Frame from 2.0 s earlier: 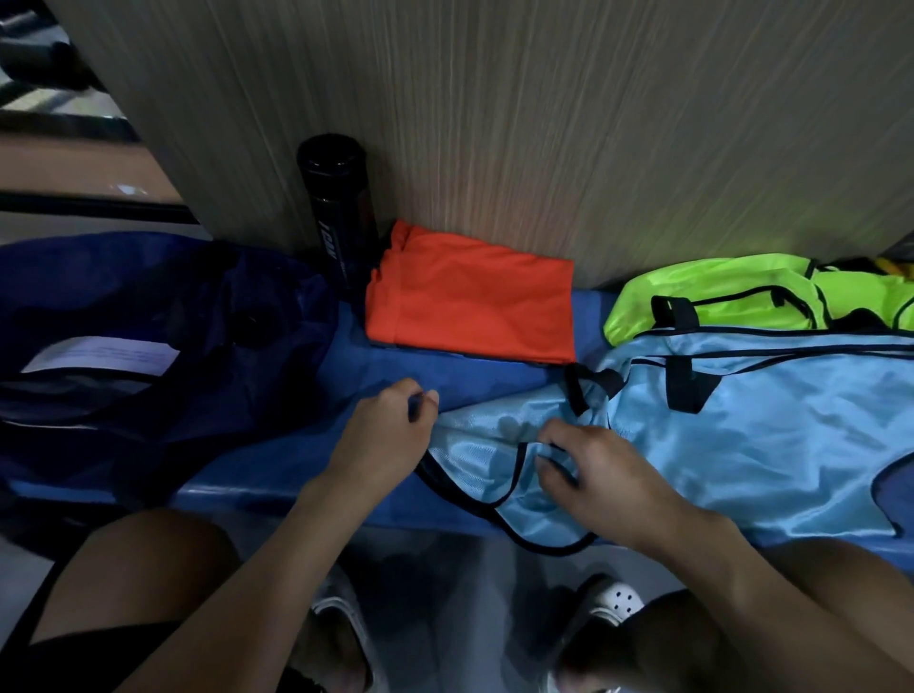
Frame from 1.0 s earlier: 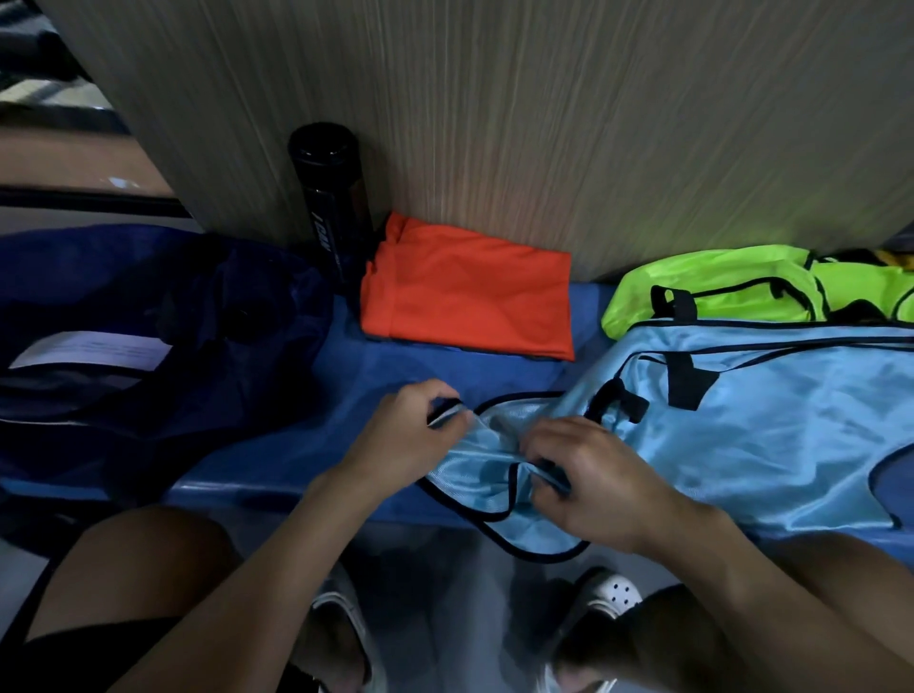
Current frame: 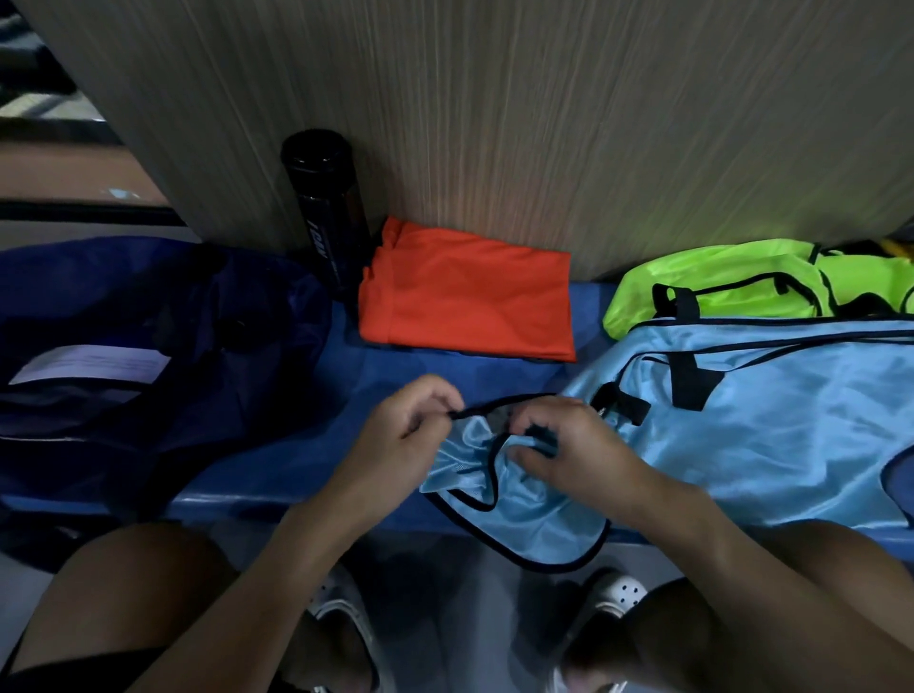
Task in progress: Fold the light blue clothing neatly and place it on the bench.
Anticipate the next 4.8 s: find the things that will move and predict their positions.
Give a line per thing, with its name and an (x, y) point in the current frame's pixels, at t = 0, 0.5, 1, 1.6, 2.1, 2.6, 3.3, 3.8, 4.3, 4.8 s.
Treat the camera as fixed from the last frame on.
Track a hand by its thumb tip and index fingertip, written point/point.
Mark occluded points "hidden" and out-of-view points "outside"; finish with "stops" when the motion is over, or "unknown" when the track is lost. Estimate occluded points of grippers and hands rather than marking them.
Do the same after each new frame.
light blue sports vest: (700, 433) (706, 430) (715, 431) (717, 435) (716, 431) (712, 430) (732, 448) (765, 440) (748, 434) (756, 431)
left hand: (445, 413)/(469, 415) (496, 414)/(462, 450) (496, 423)/(507, 408) (481, 428)/(482, 411) (516, 389)/(529, 381) (498, 374)/(501, 357) (503, 406)/(543, 397) (571, 459)/(571, 427) (551, 430)/(539, 422) (502, 452)/(491, 468)
right hand: (504, 449)/(516, 447) (533, 460)/(519, 459) (542, 461)/(530, 450) (554, 459)/(547, 453) (539, 413)/(558, 416) (546, 415)/(564, 397) (597, 536)/(596, 538) (593, 438)/(593, 449) (564, 444)/(549, 418) (608, 483)/(594, 469)

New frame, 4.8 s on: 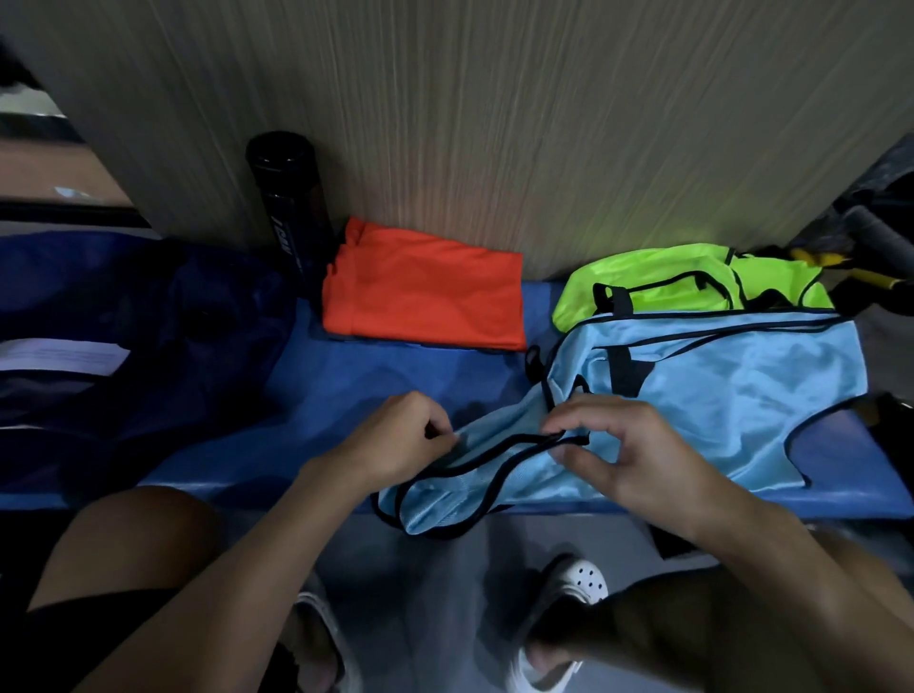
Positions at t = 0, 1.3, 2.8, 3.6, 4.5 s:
light blue sports vest: (671, 400) (638, 409) (590, 431) (605, 425) (561, 434)
left hand: (459, 432)/(449, 448) (383, 381)/(386, 380) (383, 428)/(391, 409) (408, 419)/(403, 367) (543, 422)/(535, 407)
right hand: (549, 450)/(537, 437) (497, 428)/(484, 416) (487, 452)/(500, 426) (520, 405)/(527, 393) (585, 417)/(589, 386)

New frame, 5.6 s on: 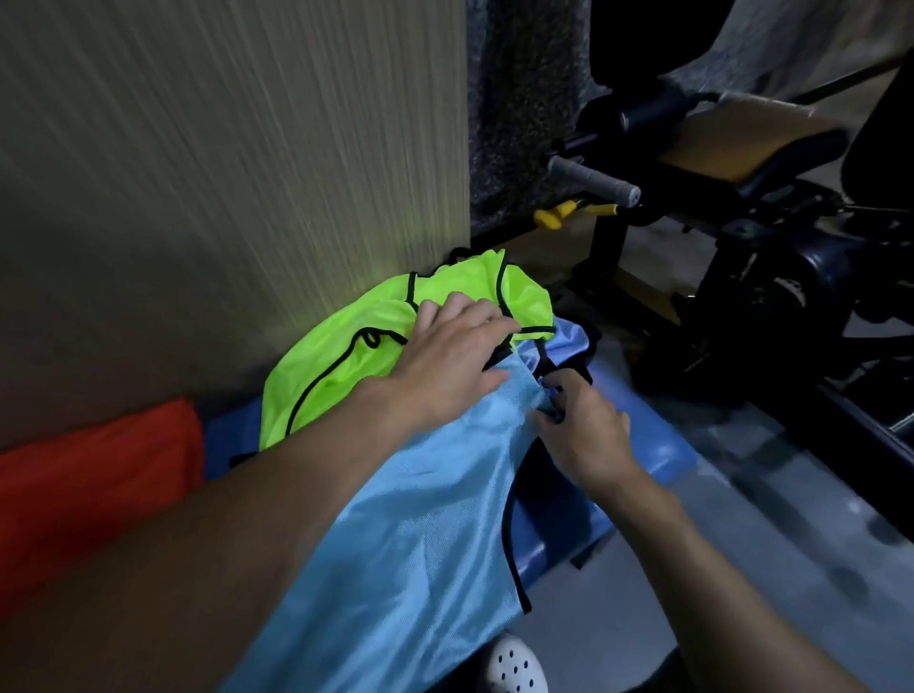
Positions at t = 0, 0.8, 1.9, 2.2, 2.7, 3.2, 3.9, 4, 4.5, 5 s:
light blue sports vest: (407, 543) (280, 635) outside outside outside outside outside outside (243, 678) (273, 668)
left hand: (512, 366)/(520, 315) (376, 424)/(392, 421) outside outside outside outside outside outside outside/(235, 634) (336, 545)/(363, 472)
right hand: (536, 407)/(539, 382) (446, 497)/(442, 472) (121, 653)/(130, 618) outside outside outside (66, 608)/(20, 603) (176, 565)/(135, 558) (229, 619)/(206, 593) (406, 562)/(432, 546)

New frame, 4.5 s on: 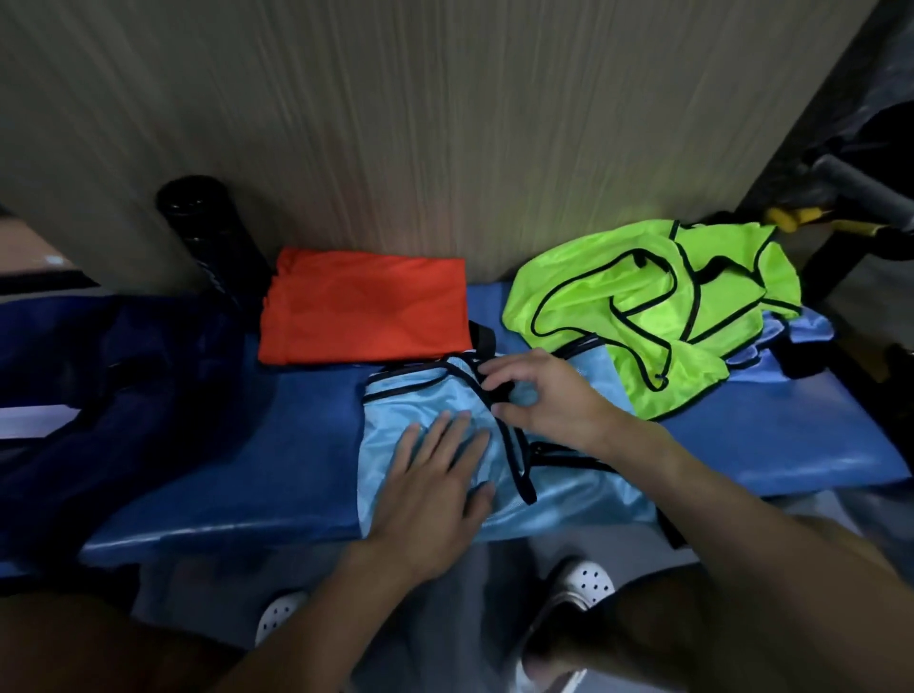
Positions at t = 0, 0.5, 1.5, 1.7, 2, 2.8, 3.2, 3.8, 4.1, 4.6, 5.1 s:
light blue sports vest: (493, 450) (513, 457) (580, 412) (548, 429) (530, 424) (525, 454) (486, 455) (451, 464) (447, 464) (428, 452) (343, 277)
left hand: (490, 479)/(484, 425) (578, 397)/(613, 355) (583, 290)/(587, 290) (508, 350)/(513, 348) (410, 397)/(464, 378) (524, 439)/(520, 396) (461, 462)/(462, 413) (420, 443)/(401, 373) (427, 453)/(404, 371) (398, 444)/(380, 373) (305, 252)/(258, 177)
right hand: (493, 411)/(483, 388) (620, 434)/(636, 434) (671, 371)/(680, 350) (585, 440)/(584, 419) (486, 511)/(476, 492) (536, 468)/(550, 426) (499, 478)/(504, 430) (491, 424)/(522, 361) (490, 429)/(510, 404) (484, 403)/(509, 353) (405, 252)/(449, 207)

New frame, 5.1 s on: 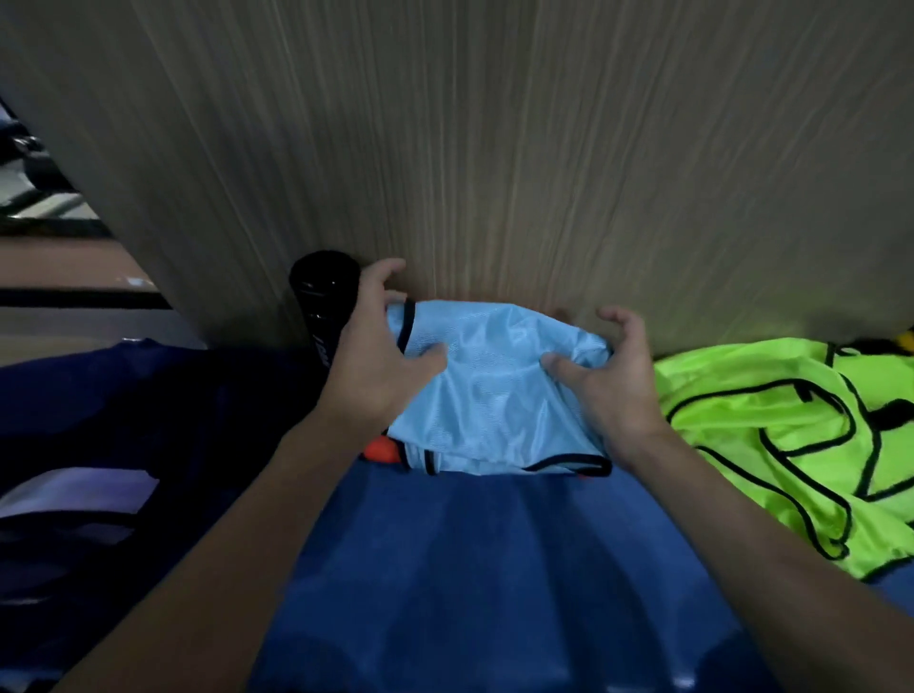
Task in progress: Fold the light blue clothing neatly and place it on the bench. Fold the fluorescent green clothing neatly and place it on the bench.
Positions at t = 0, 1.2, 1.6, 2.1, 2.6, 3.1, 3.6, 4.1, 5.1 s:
fluorescent green sports vest: (800, 436) (800, 436) (795, 452) (808, 456) (877, 448) outside outside outside outside
left hand: (442, 348)/(408, 265) (676, 412)/(669, 382) (802, 405)/(772, 369) (793, 383)/(806, 384) (831, 298)/(879, 307) outside outside outside outside
right hand: (540, 354)/(595, 310) (756, 441)/(777, 414) (835, 444)/(853, 418) (842, 447)/(888, 403) (897, 437)/outside outside unknown

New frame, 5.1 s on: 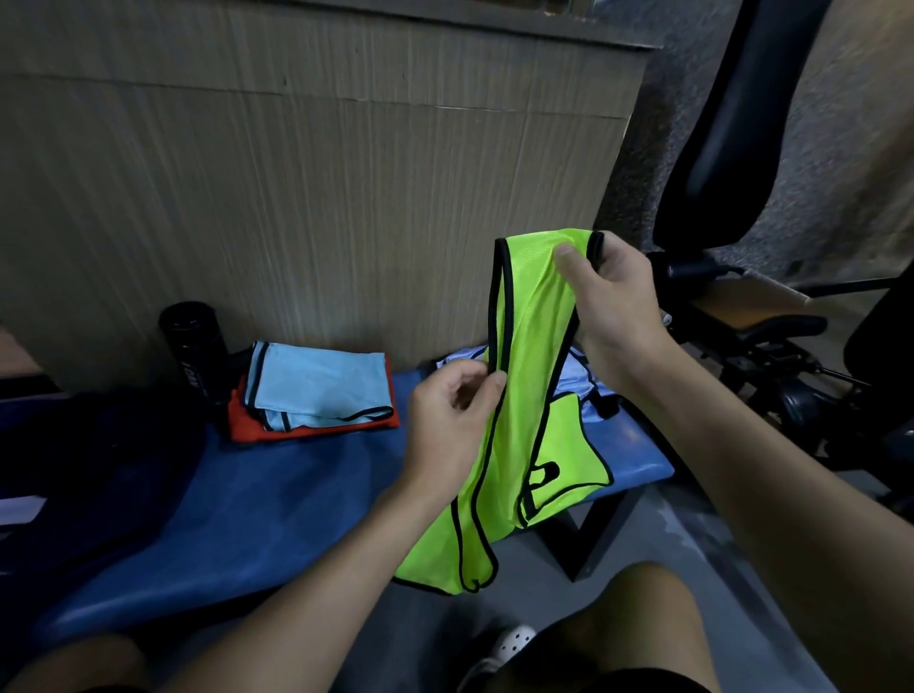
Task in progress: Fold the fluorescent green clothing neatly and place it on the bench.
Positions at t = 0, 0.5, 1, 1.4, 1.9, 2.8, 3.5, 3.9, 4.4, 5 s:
fluorescent green sports vest: (514, 429) (538, 436) (599, 507) (634, 510) (594, 493) (527, 502) (499, 496) (526, 495) (494, 489) (478, 484)
left hand: (502, 377)/(501, 376) (512, 389)/(520, 387) (642, 374)/(657, 378) (621, 483)/(600, 447) (554, 409)/(561, 425) (493, 389)/(502, 376) (507, 348)/(512, 310) (494, 340)/(496, 344) (483, 310)/(480, 320) (513, 342)/(503, 317)
right hand: (557, 243)/(554, 255) (650, 253)/(654, 265) (667, 427)/(649, 370) (680, 368)/(677, 366) (599, 386)/(625, 377) (534, 406)/(546, 373) (507, 384)/(517, 369) (526, 363)/(545, 365) (539, 341)/(546, 368) (503, 373)/(480, 326)

